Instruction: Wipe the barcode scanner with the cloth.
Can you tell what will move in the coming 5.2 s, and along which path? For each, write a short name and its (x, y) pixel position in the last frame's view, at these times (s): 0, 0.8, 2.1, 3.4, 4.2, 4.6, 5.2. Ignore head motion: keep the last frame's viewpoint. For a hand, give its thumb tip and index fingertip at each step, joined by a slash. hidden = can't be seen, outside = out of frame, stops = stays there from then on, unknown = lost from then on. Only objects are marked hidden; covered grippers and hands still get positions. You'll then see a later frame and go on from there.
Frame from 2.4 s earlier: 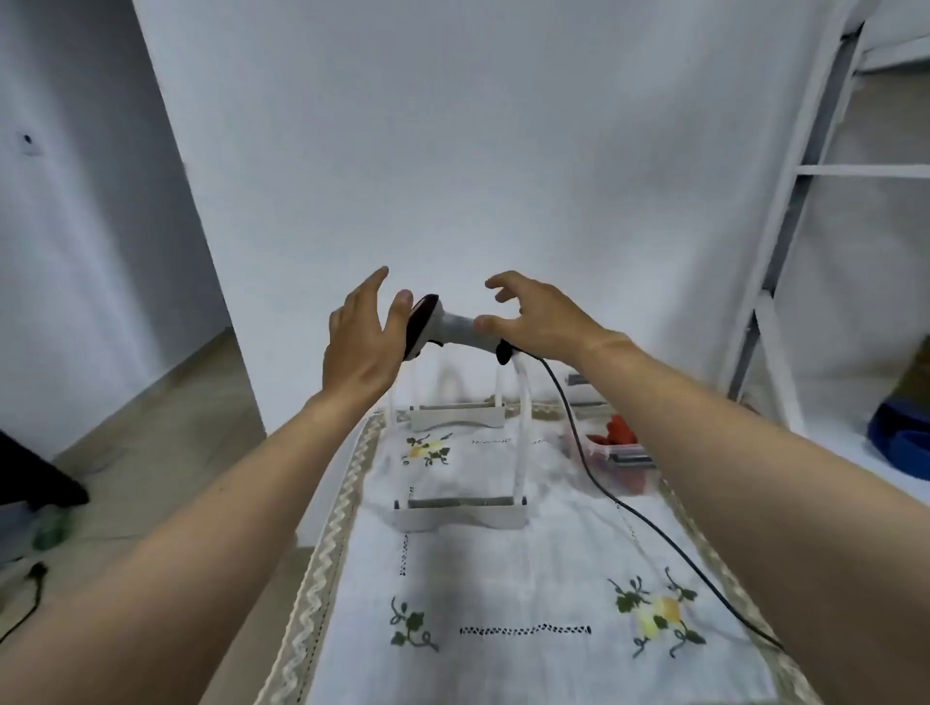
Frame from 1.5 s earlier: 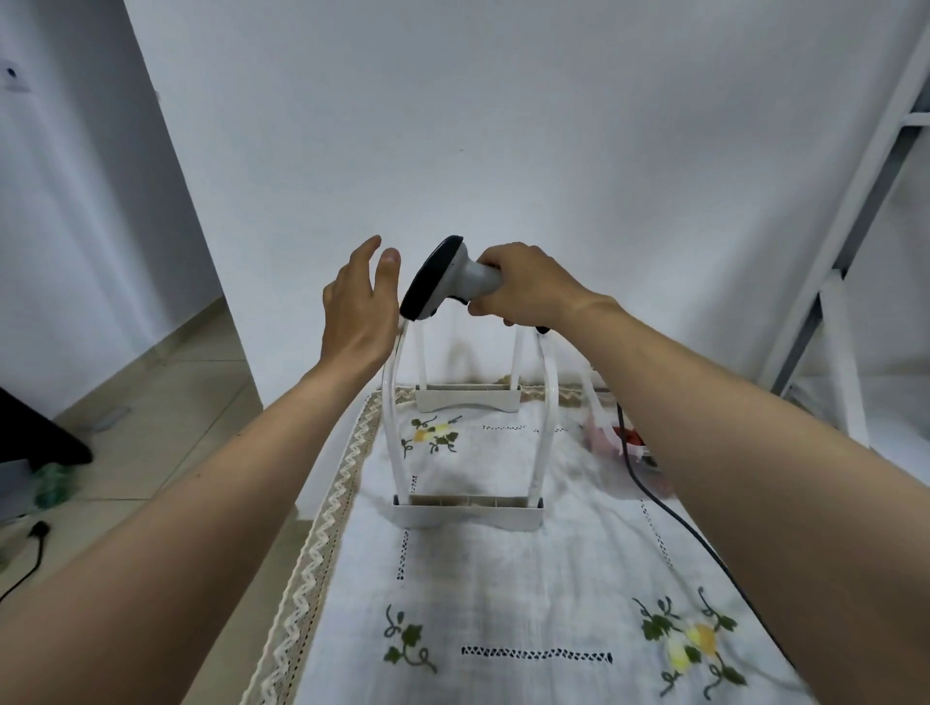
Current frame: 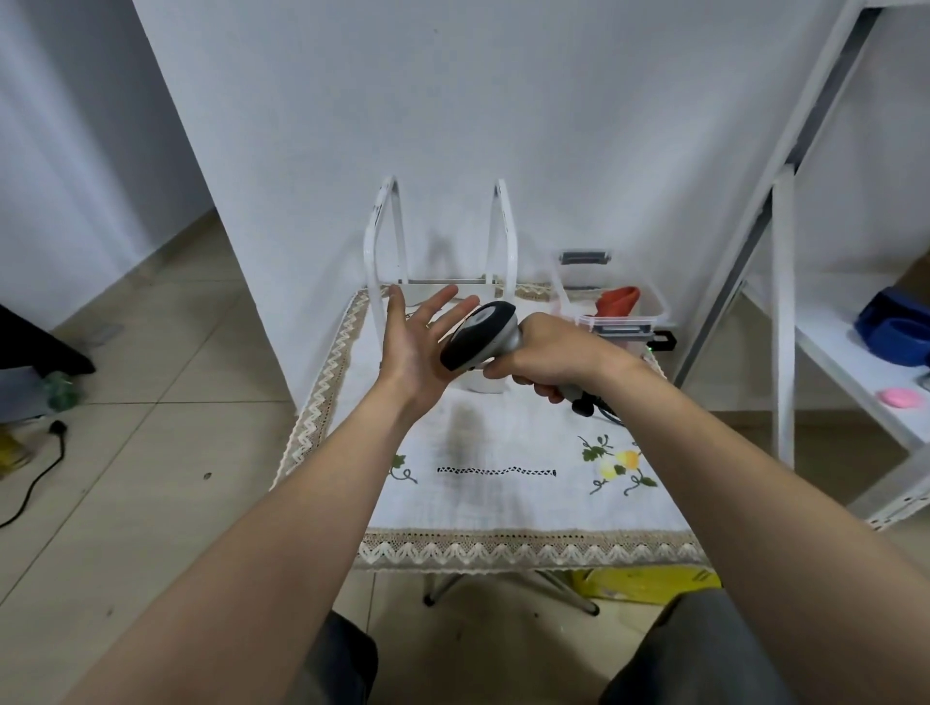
gray and black barcode scanner: (501, 340) (502, 338) (528, 186) (479, 334) (466, 315) (465, 317) (457, 321)
red cloth: (616, 302) (616, 302) (616, 302) (616, 302) (628, 288) (607, 272) (566, 247)
left hand: (395, 285)/(453, 294) (398, 282)/(454, 294) (400, 203)/(424, 211) (489, 337)/(495, 343) (469, 311)/(471, 314) (466, 317)/(471, 319) (463, 322)/(469, 323)
right hand: (487, 374)/(520, 375) (491, 368)/(521, 374) (512, 224)/(521, 210) (497, 332)/(481, 345) (586, 293)/(600, 308) (593, 291)/(607, 294) (597, 241)/(600, 244)

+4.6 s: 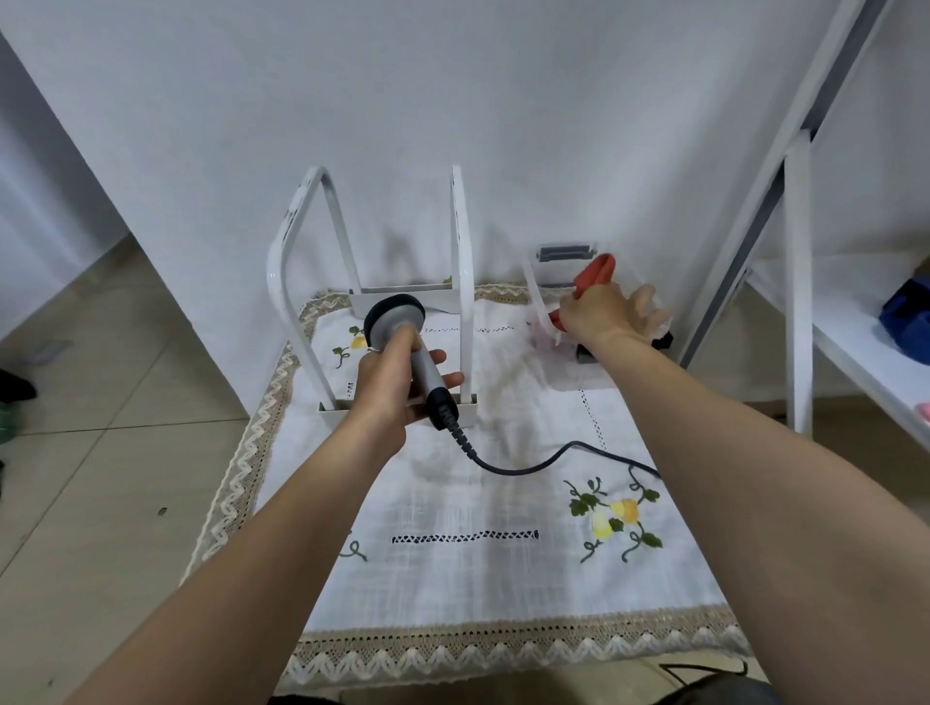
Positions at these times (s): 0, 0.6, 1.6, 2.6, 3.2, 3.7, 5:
gray and black barcode scanner: (414, 350) (398, 364) (398, 390) (420, 397) (423, 398) (424, 401) (401, 418)
red cloth: (591, 276) (531, 270) (449, 458) (469, 506) (465, 454) (464, 450) (423, 464)
left hand: (417, 348)/(424, 348) (406, 364)/(415, 363) (408, 401)/(426, 401) (428, 410)/(440, 397) (434, 415)/(445, 401) (433, 415)/(450, 406) (399, 465)/(396, 413)
right hand: (575, 299)/(593, 301) (575, 253)/(579, 256) (485, 421)/(480, 404) (456, 440)/(479, 462) (482, 401)/(469, 404) (481, 411)/(464, 412) (434, 429)/(424, 408)

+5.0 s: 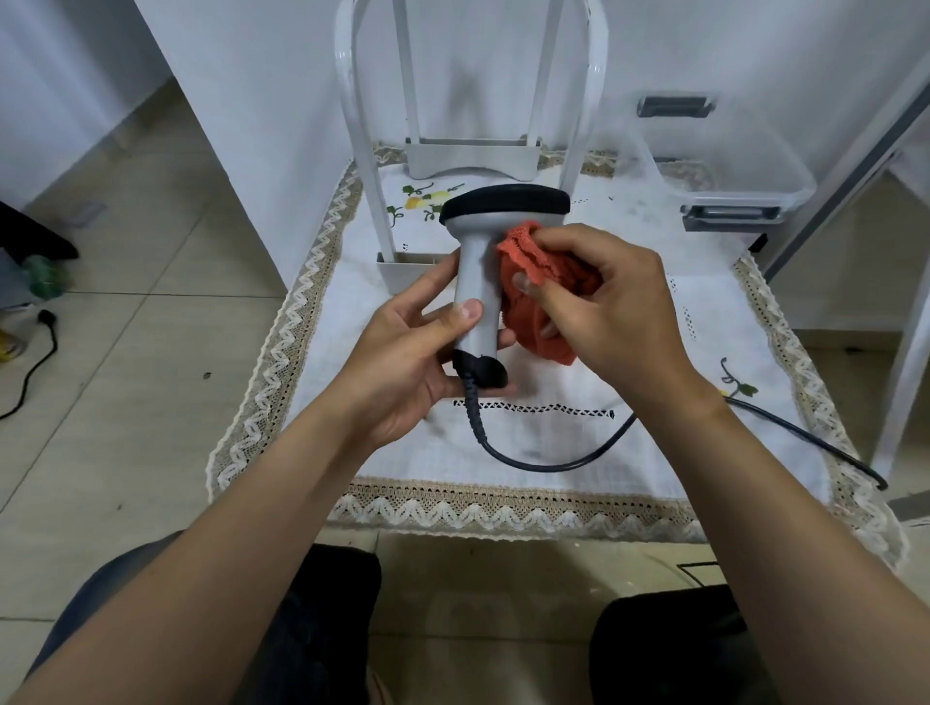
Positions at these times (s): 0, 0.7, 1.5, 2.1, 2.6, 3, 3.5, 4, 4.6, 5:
gray and black barcode scanner: (482, 262) (537, 304) (538, 301) (536, 304) (535, 287) (539, 282) (542, 277) (537, 304) (550, 285) (555, 277)
red cloth: (535, 286) (580, 309) (577, 304) (572, 314) (562, 327) (563, 328) (565, 331) (572, 323) (557, 353) (583, 343)
left hand: (479, 312)/(473, 260) (536, 375)/(532, 323) (531, 396)/(532, 310) (530, 384)/(532, 308) (534, 378)/(526, 303) (539, 381)/(532, 302) (536, 385)/(534, 301) (539, 388)/(539, 311) stops
right hand: (524, 273)/(519, 242) (587, 284)/(568, 263) (594, 287)/(563, 267) (583, 300)/(552, 281) (576, 309)/(547, 291) (576, 311)/(545, 295) (578, 312)/(550, 293) (577, 310)/(553, 293) (569, 344)/(535, 333) (581, 329)/(560, 314)

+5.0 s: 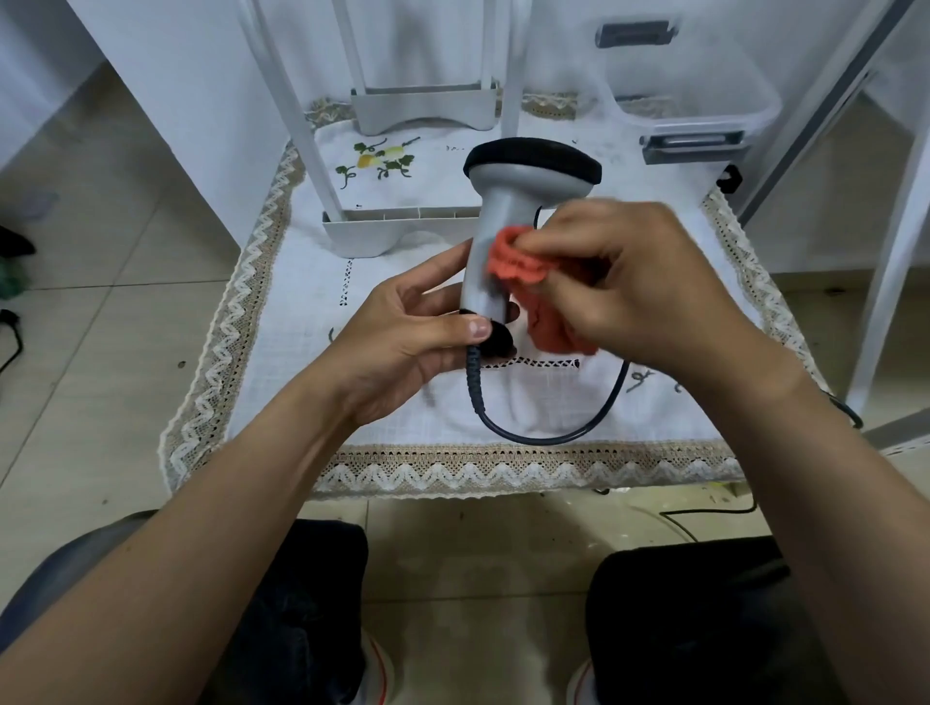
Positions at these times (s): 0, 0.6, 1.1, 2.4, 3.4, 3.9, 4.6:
gray and black barcode scanner: (501, 218) (508, 247) (518, 240) (511, 203) (508, 210) (526, 219) (520, 224)
red cloth: (532, 285) (549, 262) (554, 238) (532, 270) (520, 304) (578, 227) (568, 239)
left hand: (489, 338)/(493, 255) (499, 343)/(518, 273) (498, 341)/(519, 266) (490, 321)/(507, 255) (483, 316)/(477, 267) (497, 319)/(456, 301) (496, 327)/(439, 304)
right hand: (528, 270)/(505, 255) (547, 233)/(530, 224) (564, 219)/(539, 210) (533, 256)/(507, 235) (515, 294)/(485, 276) (586, 201)/(565, 180) (572, 212)/(549, 192)

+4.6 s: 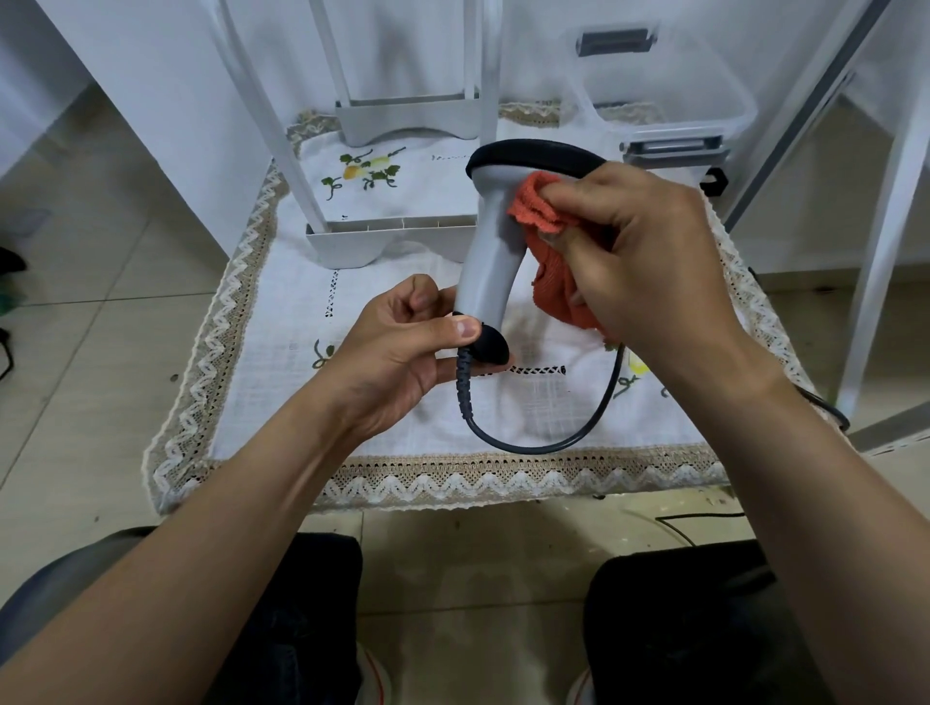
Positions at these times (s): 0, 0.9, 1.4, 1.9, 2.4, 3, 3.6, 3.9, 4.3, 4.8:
gray and black barcode scanner: (498, 233) (486, 216) (497, 209) (496, 207) (491, 223) (510, 253) (502, 214) (504, 215) (517, 245) (500, 217)
red cloth: (546, 247) (526, 262) (511, 295) (524, 296) (556, 246) (537, 240) (511, 294) (525, 306) (552, 237) (515, 302)
left hand: (477, 336)/(420, 314) (471, 324)/(419, 308) (470, 316)/(414, 301) (470, 305)/(411, 301) (473, 313)/(411, 305) (496, 332)/(436, 309) (475, 314)/(424, 305) (472, 310)/(425, 302) (499, 325)/(443, 311) (473, 309)/(420, 302)
right hand: (550, 220)/(526, 201) (538, 242)/(512, 224) (516, 275)/(486, 254) (515, 275)/(487, 254) (562, 215)/(540, 185) (550, 222)/(522, 206) (513, 271)/(485, 248) (527, 260)/(507, 231) (563, 216)/(541, 198) (507, 275)/(483, 256)

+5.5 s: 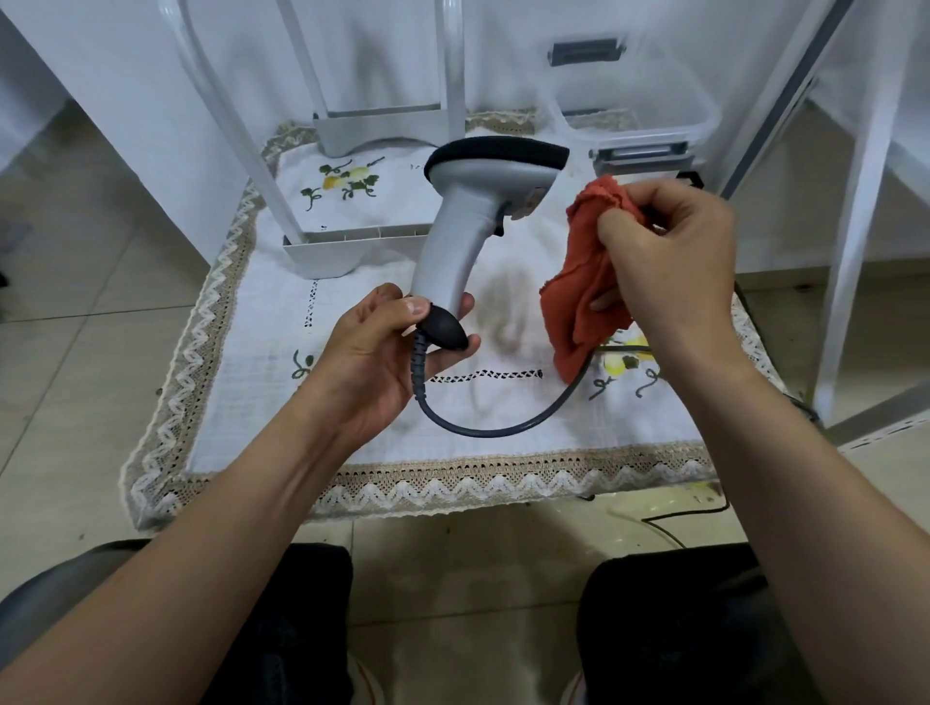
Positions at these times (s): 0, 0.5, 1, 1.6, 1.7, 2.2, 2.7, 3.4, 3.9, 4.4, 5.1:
gray and black barcode scanner: (468, 218) (502, 216) (505, 210) (521, 210) (522, 207) (507, 195) (489, 206) (496, 216) (494, 217) (489, 213) (478, 208)
red cloth: (584, 279) (527, 310) (519, 289) (538, 275) (539, 272) (531, 278) (552, 217) (541, 214) (541, 224) (532, 242) (512, 261)
left hand: (434, 311)/(400, 310) (464, 316)/(440, 306) (462, 313)/(500, 301) (466, 312)/(505, 346) (466, 315)/(500, 346) (451, 302)/(484, 315) (453, 309)/(481, 322) (467, 321)/(491, 336) (466, 319)/(493, 334) (461, 317)/(489, 330) (455, 311)/(486, 324)
right hand: (606, 227)/(584, 230) (526, 252)/(506, 249) (532, 212)/(506, 228) (536, 207)/(517, 224) (543, 204)/(520, 222) (537, 198)/(526, 223) (552, 205)/(552, 184) (547, 211)/(533, 205) (552, 215)/(538, 200) (536, 225)/(521, 208) (516, 236)/(500, 221)

